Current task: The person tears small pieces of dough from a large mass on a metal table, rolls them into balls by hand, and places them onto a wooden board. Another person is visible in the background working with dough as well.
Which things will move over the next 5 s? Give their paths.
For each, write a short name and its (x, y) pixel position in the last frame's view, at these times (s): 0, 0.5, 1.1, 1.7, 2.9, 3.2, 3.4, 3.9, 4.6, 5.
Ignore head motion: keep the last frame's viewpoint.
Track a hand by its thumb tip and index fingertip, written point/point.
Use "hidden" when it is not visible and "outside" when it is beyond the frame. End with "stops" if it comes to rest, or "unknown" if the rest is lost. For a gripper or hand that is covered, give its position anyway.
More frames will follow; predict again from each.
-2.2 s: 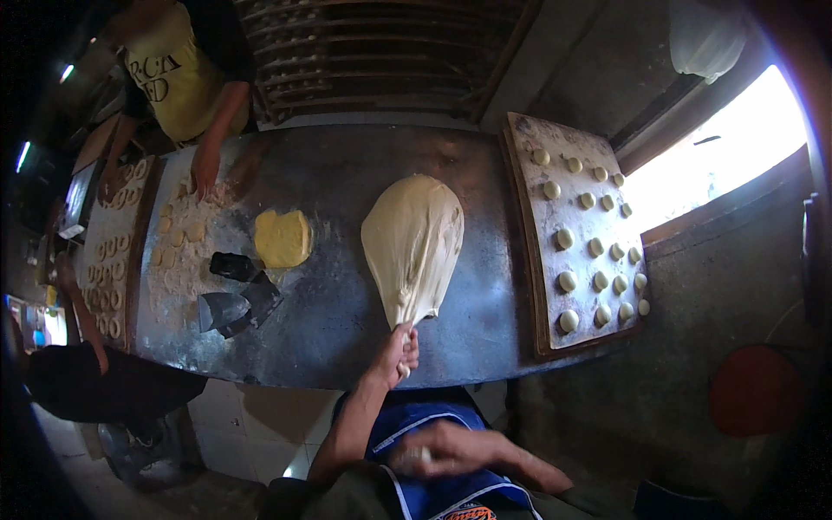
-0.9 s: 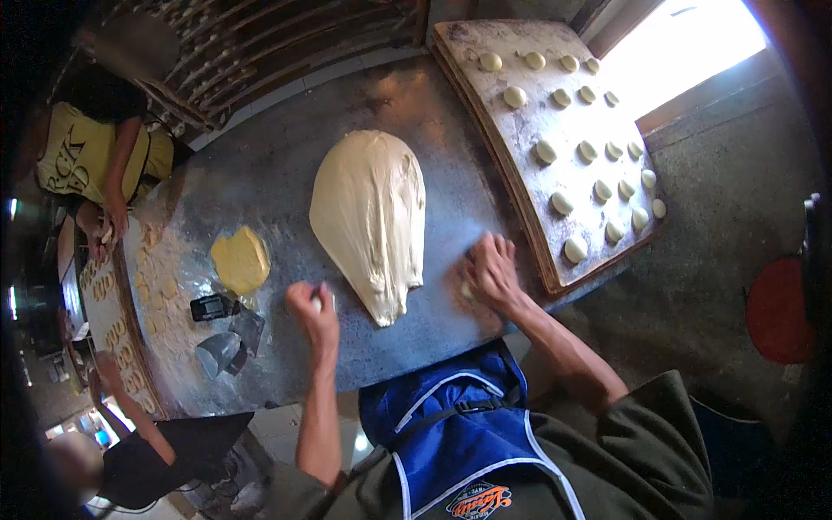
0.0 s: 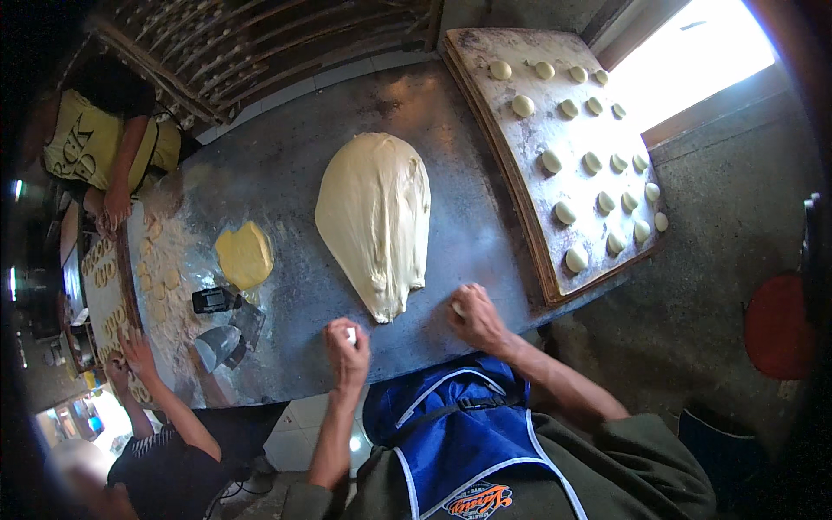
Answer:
small dough ball: (351, 334) (302, 321) (313, 341) (320, 339) (345, 354) (329, 310) (336, 345) (336, 326) (340, 325) (488, 14)
small dough ball: (459, 308) (474, 269) (484, 295) (491, 303) (447, 374) (469, 337) (479, 318) (488, 309) (502, 295) (553, 84)
left hand: (353, 321)/(340, 324) (319, 315)/(307, 316) (323, 329)/(314, 333) (326, 356)/(330, 334) (351, 361)/(346, 342) (345, 300)/(330, 304) (348, 331)/(338, 332) (335, 315)/(324, 316) (351, 345)/(359, 327) (489, 38)/outside
right hand: (449, 301)/(458, 289) (460, 272)/(474, 257) (471, 283)/(480, 275) (479, 297)/(486, 292) (445, 383)/(445, 363) (434, 295)/(456, 276) (456, 318)/(466, 305) (460, 277)/(468, 276) (493, 315)/(493, 291) (552, 101)/(564, 67)

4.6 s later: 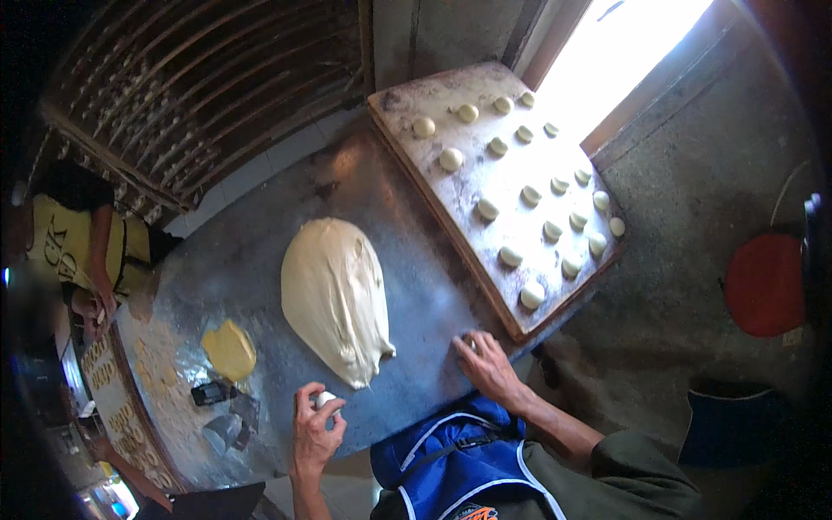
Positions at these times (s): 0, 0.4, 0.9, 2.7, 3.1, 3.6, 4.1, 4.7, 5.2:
small dough ball: (325, 400) (395, 82) (403, 99) stops
small dough ball: (471, 343) (473, 134) (437, 87) stops
small dough ball: hidden hidden hidden hidden (327, 433) (304, 385) (343, 415) (335, 405) (310, 415)
small dough ball: hidden hidden hidden (332, 409) (455, 376) (445, 373) (435, 370) (419, 360) (457, 338)
left hand: (338, 416)/(341, 400) (401, 107)/(374, 57) (367, 145)/(337, 104) (429, 426)/(420, 432) (337, 420)/(314, 410) (309, 383)/(299, 386) (338, 402)/(331, 406) (324, 391)/(315, 396) (327, 427)/(296, 410)
right hand: (465, 364)/(460, 343) (473, 154)/(477, 117) (460, 108)/(493, 66) (326, 410)/(323, 406) (452, 372)/(442, 347) (420, 334)/(431, 318) (421, 370)/(428, 350) (414, 357)/(423, 341) (452, 336)/(454, 330)

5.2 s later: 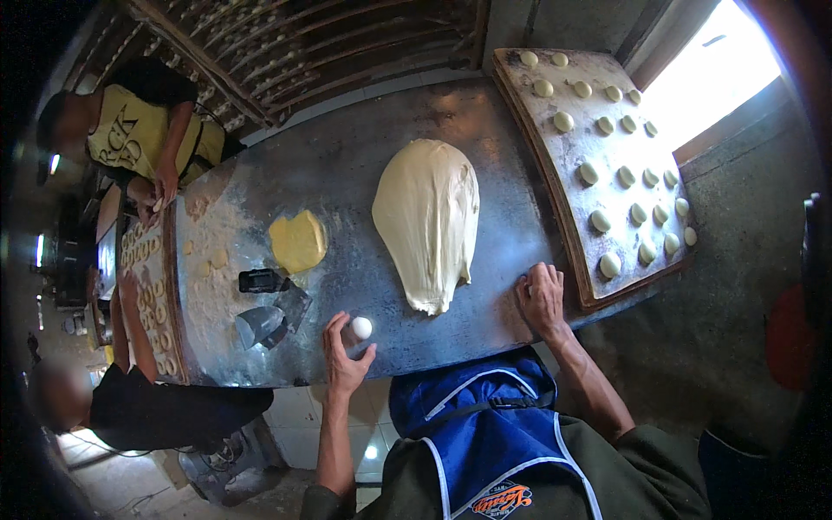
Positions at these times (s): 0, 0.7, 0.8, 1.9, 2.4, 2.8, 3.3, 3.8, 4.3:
small dough ball: (360, 328) (441, 353) (449, 352) (392, 331) (374, 315) (367, 335) (364, 331) (581, 49) (602, 58)
small dough ball: (528, 289) (485, 348) (473, 345) hidden hidden (514, 310) (536, 297) (631, 107) (627, 62)
left hand: (372, 345)/(349, 318) (437, 351)/(434, 338) (447, 354)/(446, 344) (392, 316)/(383, 319) (372, 305)/(364, 306) (378, 329)/(365, 326) (367, 350)/(375, 333) (566, 72)/(576, 38) (586, 83)/(579, 38)
right hand: (524, 286)/(528, 279) (478, 358)/(471, 339) (460, 360)/(457, 338) (487, 308)/(497, 297) (495, 282)/(505, 278) (515, 295)/(520, 294) (531, 305)/(534, 285) (619, 124)/(629, 110) (615, 74)/(643, 56)

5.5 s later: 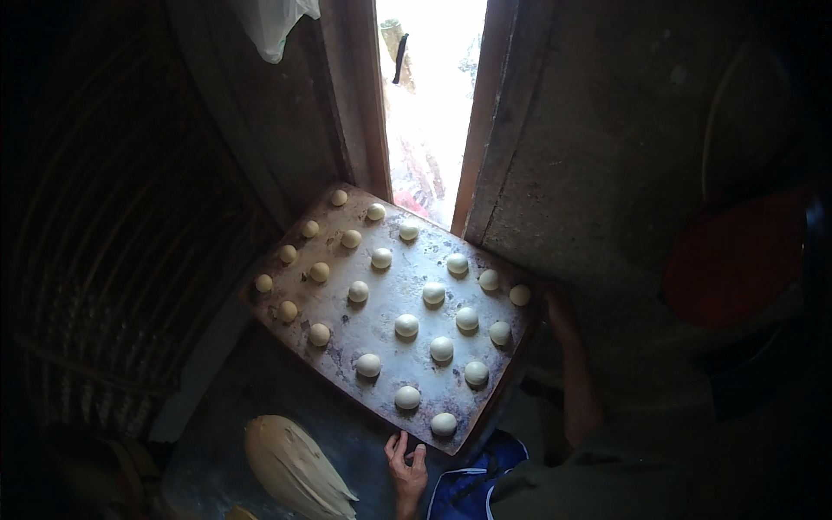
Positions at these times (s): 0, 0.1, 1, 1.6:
floured baking board: (390, 312) (391, 312) (392, 307) (406, 331)
left hand: (424, 446)/(406, 432) (423, 446)/(404, 432) (408, 431)/(395, 425) outside
right hand: (546, 293)/(543, 286) (545, 293)/(540, 285) (521, 288)/(521, 278) (477, 476)/(477, 471)

